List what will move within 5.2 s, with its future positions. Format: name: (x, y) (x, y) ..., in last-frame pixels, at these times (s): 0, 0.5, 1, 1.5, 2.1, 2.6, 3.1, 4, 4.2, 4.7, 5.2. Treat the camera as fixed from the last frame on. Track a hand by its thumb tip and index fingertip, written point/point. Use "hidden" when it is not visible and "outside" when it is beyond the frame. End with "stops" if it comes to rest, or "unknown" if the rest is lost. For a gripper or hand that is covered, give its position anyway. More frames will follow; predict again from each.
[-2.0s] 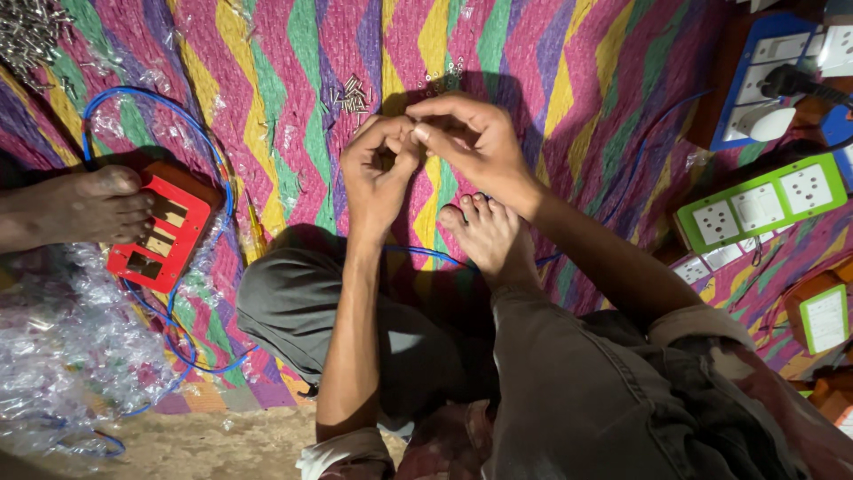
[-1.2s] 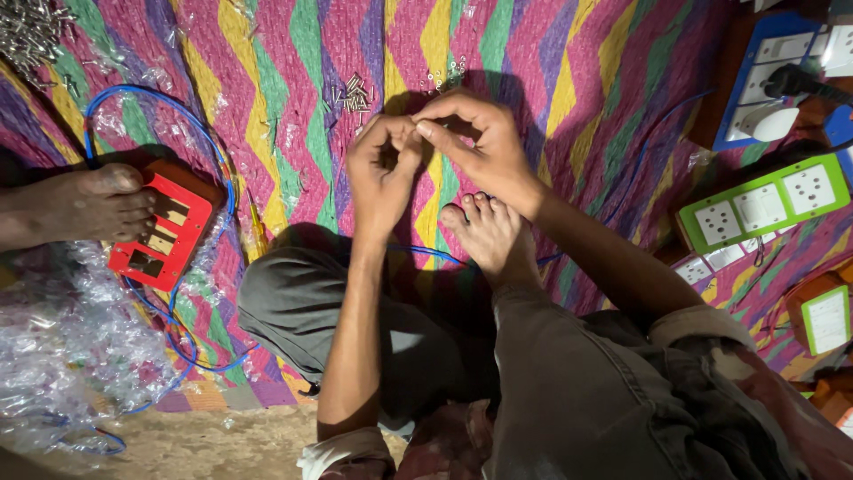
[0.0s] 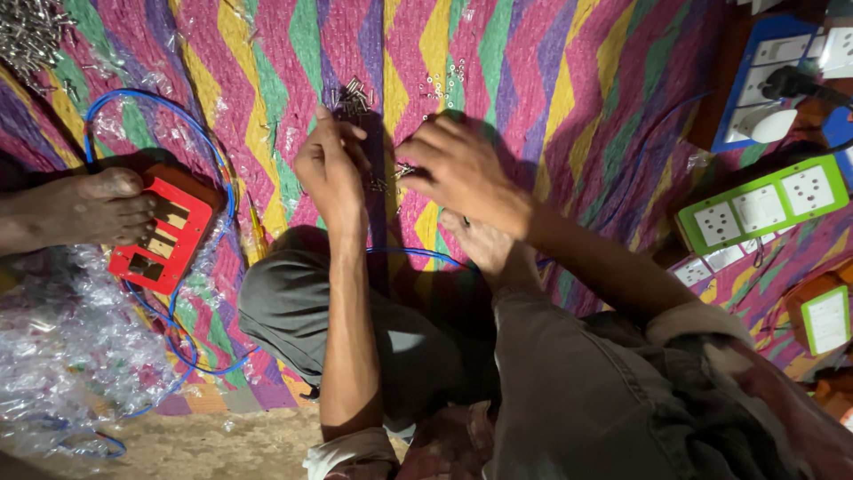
small metal screw: hidden hidden hidden hidden hidden (412, 119) (423, 102) (440, 76) (436, 74) (423, 99) (409, 127)
left hand: (318, 111)/(362, 139) (353, 111)/(370, 136) (375, 115)/(375, 130) (372, 115)/(373, 132) (374, 114)/(375, 130) (407, 121)/(405, 124) (433, 88)/(431, 79) (431, 79)/(436, 67) (429, 80)/(432, 73) (406, 127)/(413, 128) (400, 131)/(407, 127)
right hand: (407, 177)/(408, 152) (407, 168)/(408, 160) (413, 167)/(415, 157) (415, 162)/(418, 153) (415, 164)/(415, 149) (430, 131)/(426, 116) (441, 67)/(442, 58) (449, 66)/(437, 56) (446, 73)/(433, 52) (421, 132)/(410, 106) (423, 133)/(406, 111)

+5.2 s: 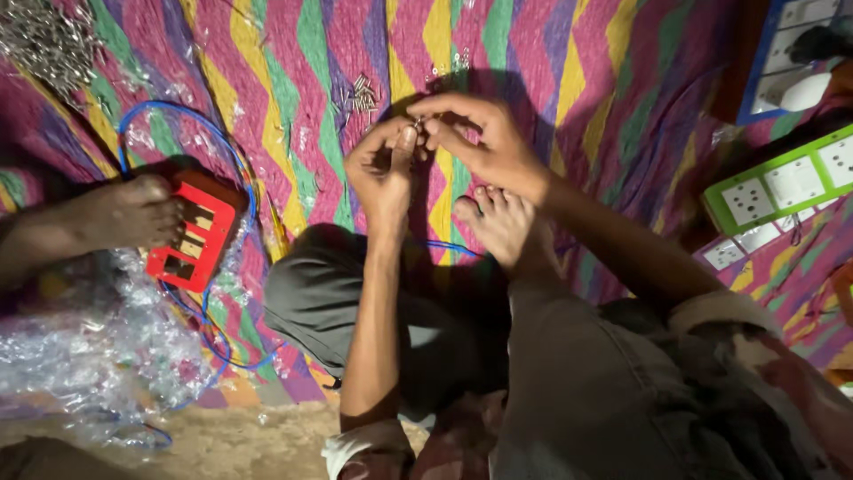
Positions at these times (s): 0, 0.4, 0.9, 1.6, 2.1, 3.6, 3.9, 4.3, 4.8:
left hand: (410, 130)/(417, 125) (415, 130)/(419, 123) (418, 130)/(422, 123) (419, 130)/(420, 122) (418, 129)/(420, 121) (404, 120)/(419, 135) (397, 116)/(419, 145) (366, 104)/(376, 127) (341, 106)/(357, 147)
right hand: (433, 130)/(415, 110) (434, 129)/(418, 104) (434, 121)/(417, 102) (434, 125)/(418, 99) (436, 127)/(420, 100) (425, 131)/(419, 117) (427, 130)/(423, 116) (464, 92)/(465, 83) (427, 158)/(420, 139)

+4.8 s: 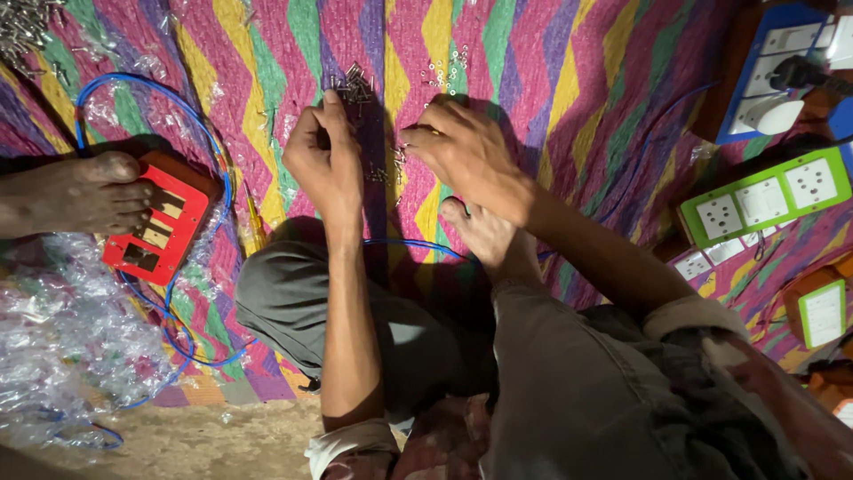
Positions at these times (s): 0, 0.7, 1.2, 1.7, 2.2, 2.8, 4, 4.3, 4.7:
left hand: (329, 96)/(343, 140) (413, 117)/(409, 110) (420, 122)/(420, 113) (421, 124)/(417, 111) (422, 126)/(417, 113) (423, 127)/(418, 114) (335, 99)/(371, 119) (321, 98)/(367, 124) (285, 110)/(326, 139)
right hand: (413, 156)/(408, 136) (430, 124)/(430, 115) (432, 116)/(423, 107) (436, 113)/(419, 102) (436, 122)/(419, 101) (433, 120)/(422, 105) (445, 94)/(449, 88) (435, 101)/(443, 89) (399, 159)/(395, 138)

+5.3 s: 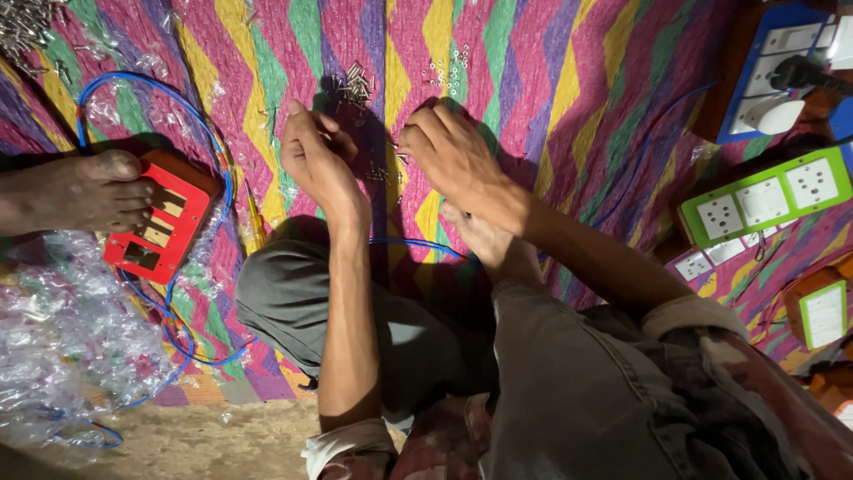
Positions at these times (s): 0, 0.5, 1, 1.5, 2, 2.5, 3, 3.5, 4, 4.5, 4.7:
small metal screw: hidden hidden (418, 113) (427, 112) (420, 113) (417, 112) (424, 86) (431, 63) (434, 60) (436, 52) hidden
left hand: (287, 107)/(328, 134) (288, 109)/(330, 134) (397, 108)/(400, 105) (424, 121)/(422, 108) (415, 123)/(420, 112) (414, 124)/(418, 116) (439, 96)/(435, 82) (426, 72)/(433, 75) (423, 62)/(440, 86) (427, 67)/(441, 78) (432, 66)/(448, 70)
right hand: (407, 152)/(408, 137) (407, 149)/(412, 135) (425, 118)/(424, 104) (426, 111)/(433, 103) (429, 117)/(424, 94) (428, 120)/(423, 90) (440, 81)/(437, 71) (436, 63)/(436, 53) (441, 59)/(440, 53) (445, 56)/(446, 50) (444, 57)/(448, 54)

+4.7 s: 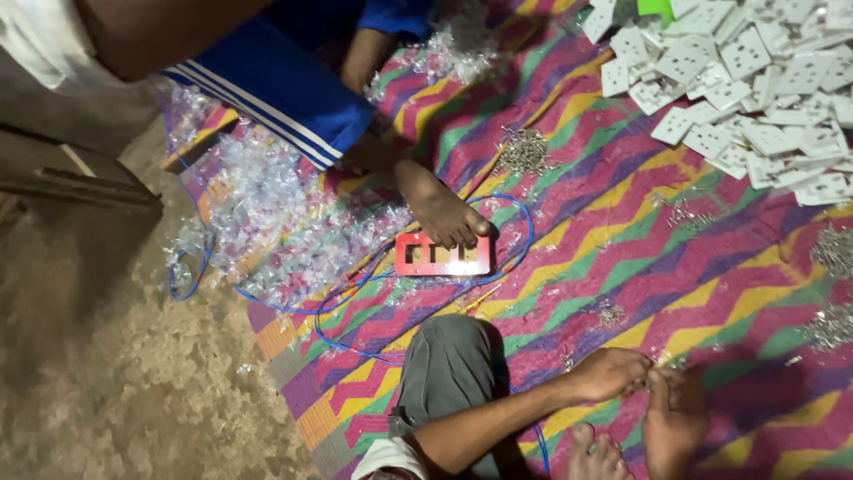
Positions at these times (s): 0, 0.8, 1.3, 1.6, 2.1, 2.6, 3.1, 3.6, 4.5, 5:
left hand: (650, 368)/(654, 381) (653, 358)/(649, 382) (661, 363)/(655, 383) (726, 369)/(713, 397) (703, 338)/(721, 349) (710, 345)/(703, 365) (685, 384)/(698, 377) (680, 362)/(671, 388) stops
right hand: (655, 372)/(658, 373) (657, 371)/(659, 370) (668, 377)/(667, 377) (728, 390)/(737, 382) (710, 352)/(711, 344) (707, 353)/(718, 348) (702, 381)/(697, 362) (687, 381)/(687, 365) stops

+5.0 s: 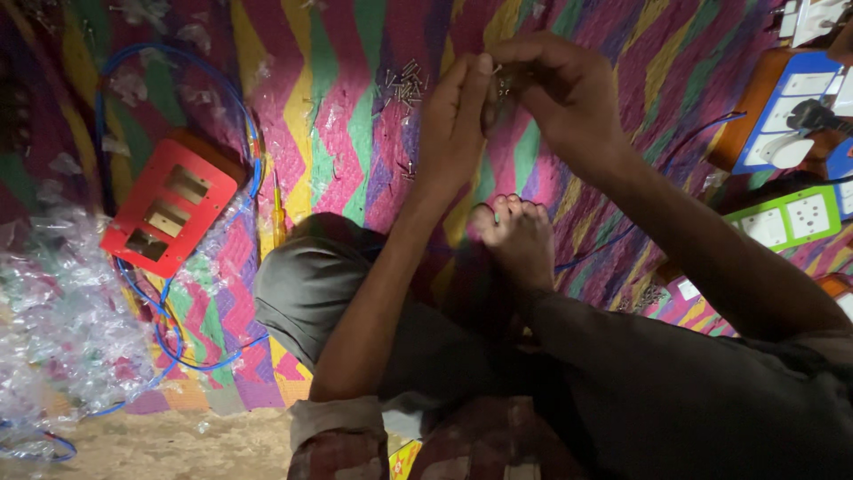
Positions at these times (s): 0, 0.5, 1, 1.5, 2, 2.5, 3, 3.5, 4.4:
left hand: (482, 66)/(497, 94) (482, 64)/(489, 100) (483, 66)/(487, 102) (421, 72)/(398, 78) (427, 62)/(390, 81) (388, 32)/(374, 70) (467, 70)/(470, 50) (499, 75)/(494, 55) (493, 74)/(498, 67)
right hand: (506, 78)/(487, 59) (502, 80)/(498, 67) (497, 89)/(499, 76) (506, 80)/(514, 79) (464, 158)/(448, 136) (467, 160)/(455, 151) (485, 104)/(494, 92) (520, 62)/(525, 48) (514, 68)/(508, 39)

